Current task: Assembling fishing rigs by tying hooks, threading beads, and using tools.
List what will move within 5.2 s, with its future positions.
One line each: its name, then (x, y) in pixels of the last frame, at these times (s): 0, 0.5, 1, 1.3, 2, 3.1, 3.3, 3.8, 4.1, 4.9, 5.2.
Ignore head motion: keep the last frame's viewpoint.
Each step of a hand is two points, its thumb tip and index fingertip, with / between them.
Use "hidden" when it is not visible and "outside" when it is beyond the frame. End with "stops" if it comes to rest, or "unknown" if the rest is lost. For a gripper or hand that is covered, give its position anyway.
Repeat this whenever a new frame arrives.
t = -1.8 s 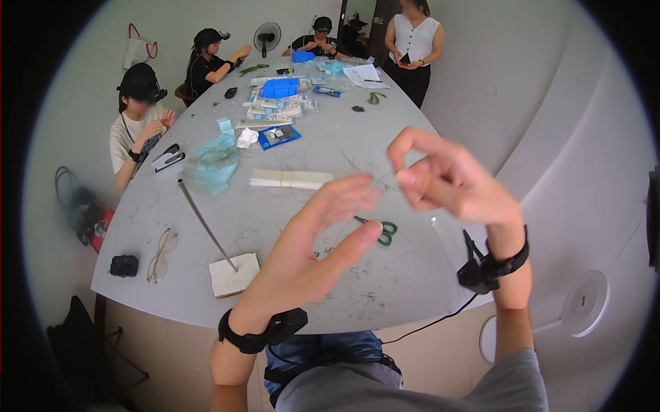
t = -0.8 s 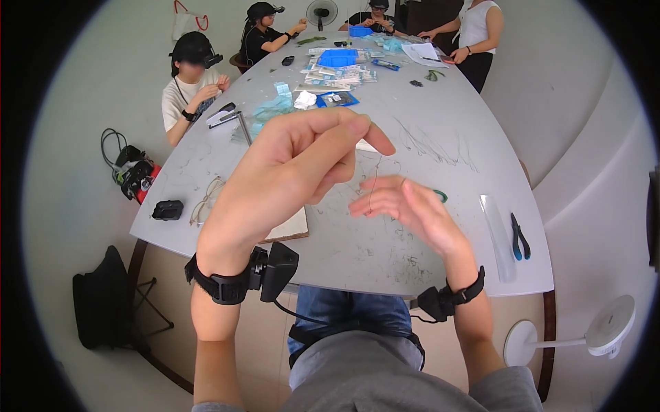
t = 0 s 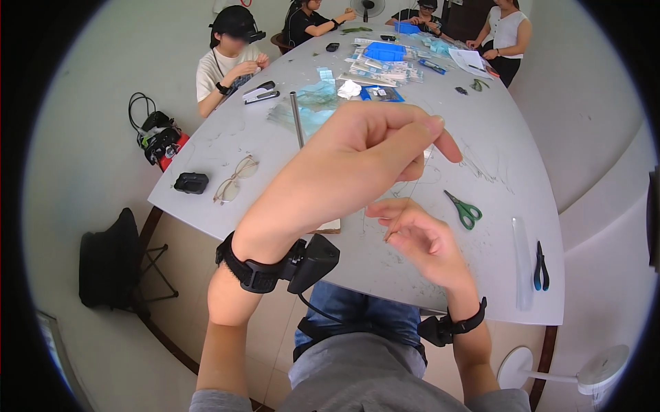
fishing line with hooks: (407, 185) (366, 219) (401, 236) (391, 256) (387, 278) (395, 280) (393, 276) (398, 280) (399, 279) (398, 270) (397, 269)
left hand: (440, 123)/(448, 163) (417, 137)/(425, 173) (327, 265)/(317, 284) (292, 311)/(347, 279) (380, 285)/(380, 281) (383, 285)/(388, 279) (380, 283)/(385, 277) (381, 288)/(388, 281) (383, 287)/(390, 280) (385, 284)/(385, 273) (382, 284)/(384, 272)
right hand: (389, 239)/(388, 235) (360, 250)/(356, 245) (414, 248)/(415, 243) (408, 268)/(402, 256) (411, 296)/(408, 288) (410, 291)/(412, 276) (405, 285)/(407, 273) (409, 283)/(412, 274) (411, 282)/(414, 271) (398, 278)/(410, 266) (393, 280)/(403, 265)

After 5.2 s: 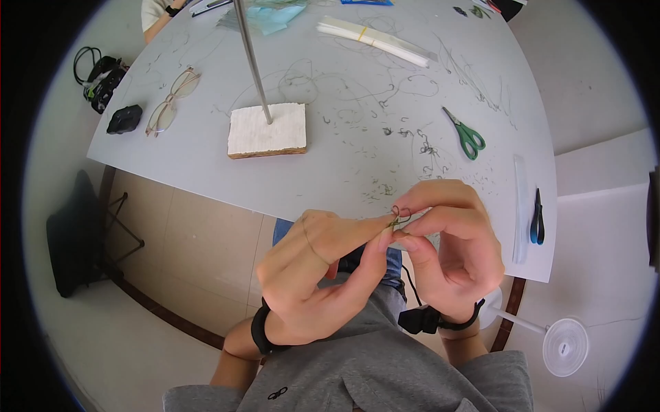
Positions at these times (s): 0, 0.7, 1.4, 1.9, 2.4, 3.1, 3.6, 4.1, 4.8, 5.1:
fishing line with hooks: (399, 216) (399, 218) (368, 209) (374, 209) (379, 200) (387, 204) (388, 206) (386, 204) (388, 203) (367, 205)
black and blue pliers: (537, 216) (537, 216) (537, 216) (535, 217) (549, 206) (442, 232) (440, 233) (441, 233) (439, 229) (485, 213)
left hand: (373, 235)/(378, 220) (369, 240)/(380, 223) (357, 220)/(360, 208) (362, 216)/(366, 205) (364, 216)/(365, 205) (368, 220)/(368, 211) (371, 223)/(371, 215) (367, 223)/(368, 212) (366, 229)/(370, 214) (351, 221)/(355, 211)
right hand: (392, 232)/(413, 215) (394, 224)/(414, 210) (496, 197)/(514, 184) (528, 225)/(537, 231) (541, 218)/(543, 219) (441, 267)/(459, 254) (440, 262)/(457, 251) (440, 264)/(458, 253) (444, 263)/(461, 251) (481, 247)/(495, 239)

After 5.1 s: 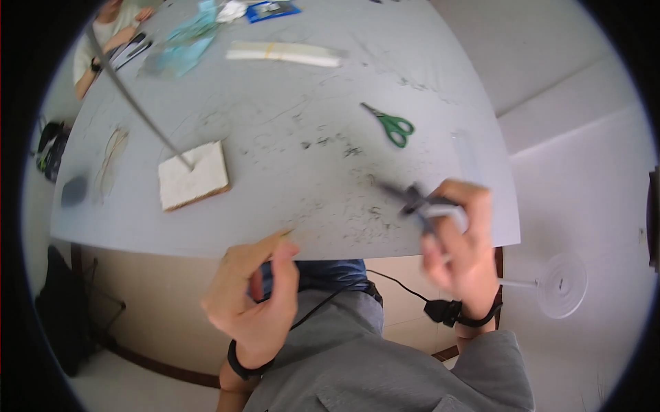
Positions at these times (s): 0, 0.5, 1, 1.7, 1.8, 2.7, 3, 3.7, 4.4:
fishing line with hooks: (290, 230) (282, 231) (286, 230) (277, 223) (276, 222) (289, 203) (295, 206) (299, 210) (306, 217)
black and blue pliers: (419, 203) (492, 179) stops
green-handled scissors: (389, 124) (389, 124) (389, 124) (405, 127) (405, 130) (387, 182) (377, 202) (369, 217) (371, 218)
left hand: (280, 248)/(278, 239) (274, 242)/(276, 237) (279, 243)/(279, 238) (270, 236)/(272, 230) (270, 235)/(272, 229) (276, 220)/(285, 212) (284, 226)/(292, 215) (284, 234)/(295, 220) (291, 242)/(299, 232)
right hand: (426, 237)/(439, 225) (491, 185)/(494, 184) (462, 154)/(467, 146) (419, 143)/(423, 131) (422, 148)/(426, 134) (400, 221)/(417, 157) (387, 233)/(408, 180) (377, 234)/(401, 200) (379, 230)/(401, 202)

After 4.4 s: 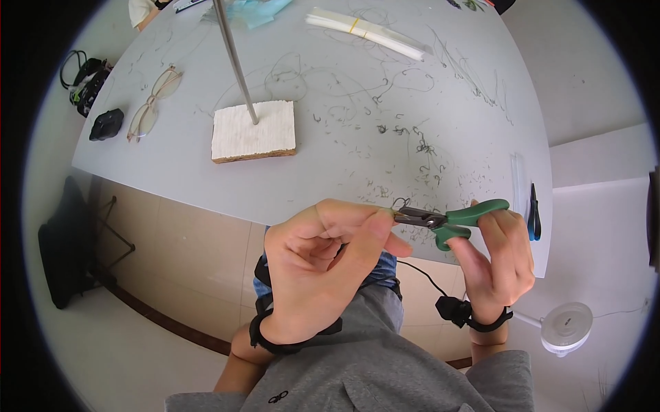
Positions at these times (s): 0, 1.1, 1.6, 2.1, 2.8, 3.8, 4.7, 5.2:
fishing line with hooks: (398, 206) (399, 199) (396, 174) (393, 167) (395, 164) (401, 177) stops
green-handled scissors: (447, 221) (447, 220) (439, 203) (448, 185) (455, 193) (445, 197) stops
left hand: (376, 229)/(387, 221) (387, 223)/(385, 218) (383, 194)/(384, 191) (379, 185)/(381, 176) (382, 180)/(386, 171) (386, 192)/(387, 186) stops
right hand: (444, 234)/(477, 213) (444, 239)/(474, 218) (439, 226)/(463, 204) (447, 215)/(473, 183) (455, 228)/(480, 193) (450, 228)/(474, 196) (454, 228)/(476, 199) (452, 228)/(474, 203)

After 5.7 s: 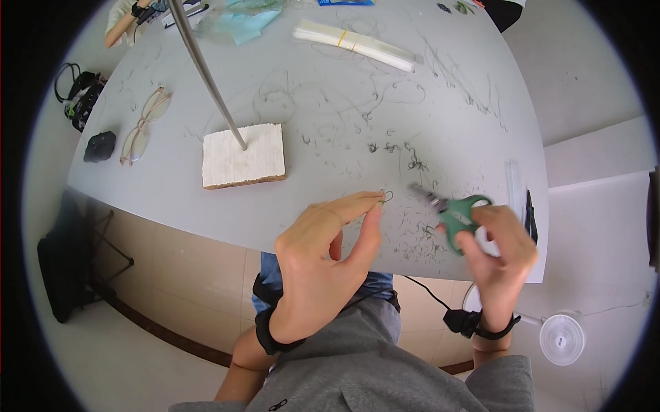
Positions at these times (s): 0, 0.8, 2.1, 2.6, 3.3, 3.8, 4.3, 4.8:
fishing line with hooks: (386, 197) (365, 232) (380, 273) (383, 279) (384, 272) (389, 258) (451, 240) (447, 255)
green-handled scissors: (452, 213) (457, 137) (461, 148) stops
left hand: (372, 217)/(374, 207) (352, 251)/(361, 240) (362, 280)/(372, 268) (365, 287)/(377, 277) (367, 283)/(377, 270) (363, 277)/(377, 256) (248, 323)/(262, 329) (266, 301)/(280, 281)
right hand: (460, 230)/(479, 211) (470, 150)/(471, 138) (392, 282)/(399, 263) (391, 287)/(390, 274) (399, 275)/(398, 272) (402, 262)/(409, 257) (454, 248)/(469, 248) (451, 254)/(469, 256)

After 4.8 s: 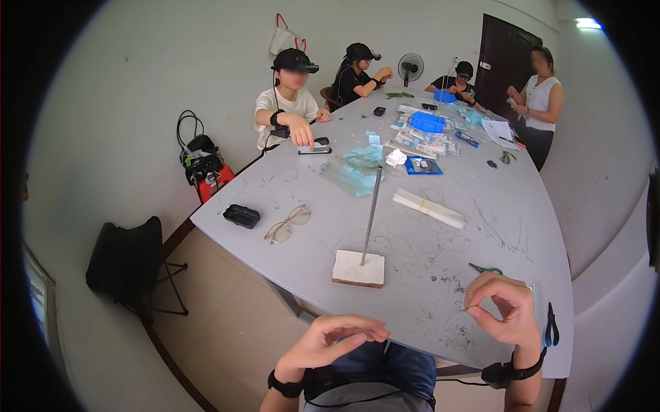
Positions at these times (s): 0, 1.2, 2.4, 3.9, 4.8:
fishing line with hooks: (464, 310) (417, 327) (417, 332) (398, 173) (381, 171)
left hand: (364, 336)/(378, 324) (399, 334)/(406, 332) (409, 337)/(415, 334) (303, 246)/(313, 243) (297, 234)/(304, 231)
right hand: (467, 312)/(474, 307) (432, 332)/(432, 324) (425, 336)/(424, 321) (409, 177)/(410, 170) (390, 172)/(391, 166)

